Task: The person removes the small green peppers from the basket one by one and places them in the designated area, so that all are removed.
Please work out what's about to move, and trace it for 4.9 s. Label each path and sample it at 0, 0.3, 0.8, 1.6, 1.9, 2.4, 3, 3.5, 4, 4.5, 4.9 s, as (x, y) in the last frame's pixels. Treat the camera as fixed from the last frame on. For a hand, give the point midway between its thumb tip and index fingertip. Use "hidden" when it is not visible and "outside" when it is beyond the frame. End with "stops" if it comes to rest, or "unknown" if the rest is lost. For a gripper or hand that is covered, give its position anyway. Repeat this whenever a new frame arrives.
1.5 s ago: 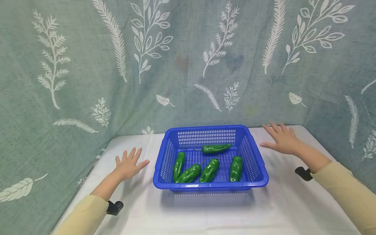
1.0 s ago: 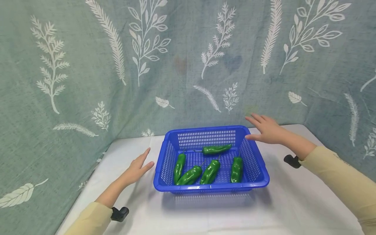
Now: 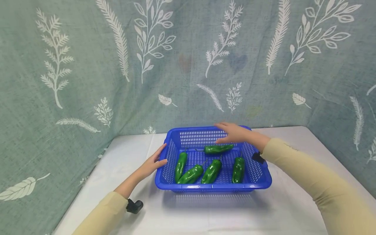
green pepper: (217, 149) (217, 149) (214, 150) (212, 151) (213, 151) (213, 152) (212, 145) (218, 138) (227, 132) (246, 130) (260, 129)
right hand: (207, 133) (203, 139) (201, 145) (203, 151) (203, 152) (202, 152) (200, 145) (201, 135) (211, 126) (231, 121) (246, 119)

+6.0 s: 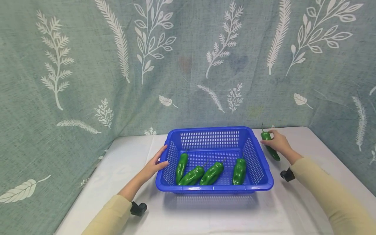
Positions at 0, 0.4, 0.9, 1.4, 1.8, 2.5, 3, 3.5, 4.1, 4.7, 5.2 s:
green pepper: (270, 146) (272, 149) (274, 151) (275, 151) (275, 152) (272, 147) stops
right hand: (258, 137) (261, 139) (263, 142) (264, 144) (264, 144) (264, 132) (252, 121) (230, 121) (206, 133) (210, 147) (211, 153)

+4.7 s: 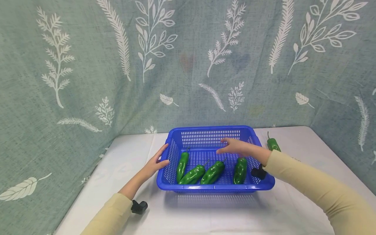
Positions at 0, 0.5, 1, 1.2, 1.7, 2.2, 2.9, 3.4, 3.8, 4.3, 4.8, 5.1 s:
green pepper: (240, 171) (240, 171) (239, 171) (239, 172) (238, 173) (237, 173) (236, 170) (234, 165) (233, 154) (240, 144) (258, 131) (268, 129)
right hand: (211, 146) (212, 152) (215, 153) (218, 157) (222, 163) (221, 168) (220, 162) (218, 155) (220, 145) (230, 132) (252, 119) (261, 115)

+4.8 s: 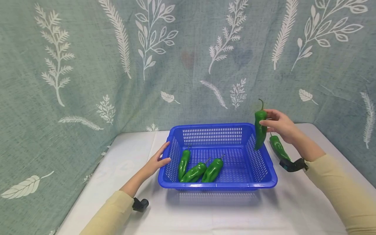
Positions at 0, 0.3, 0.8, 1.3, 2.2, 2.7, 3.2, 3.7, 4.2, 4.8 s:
green pepper: (260, 129) (270, 126) (283, 125) (290, 132) (291, 143) (290, 147) (289, 148) stops
right hand: (254, 116) (264, 113) (275, 111) (282, 118) (281, 130) (279, 136) (277, 137) (278, 137) (278, 128) (257, 122)

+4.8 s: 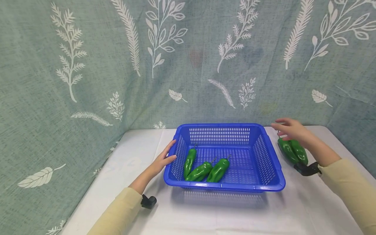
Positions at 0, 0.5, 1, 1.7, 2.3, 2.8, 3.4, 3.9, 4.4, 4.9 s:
green pepper: (219, 171) (219, 171) (219, 171) (219, 171) (217, 171) (214, 169) (216, 169) (216, 169) (216, 163) (216, 152)
right hand: (266, 123) (244, 129) (225, 141) (217, 157) (215, 163) (211, 159) (205, 160) (205, 159) (205, 150) (206, 140)

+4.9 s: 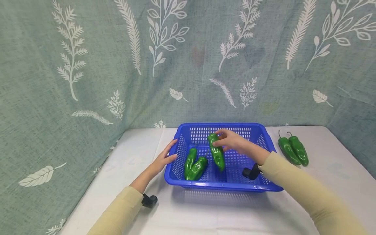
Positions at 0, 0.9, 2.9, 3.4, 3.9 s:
green pepper: (217, 151) (234, 135) (309, 143) (312, 145) (311, 149)
right hand: (207, 140) (227, 122) (302, 129) (303, 131) (305, 136)

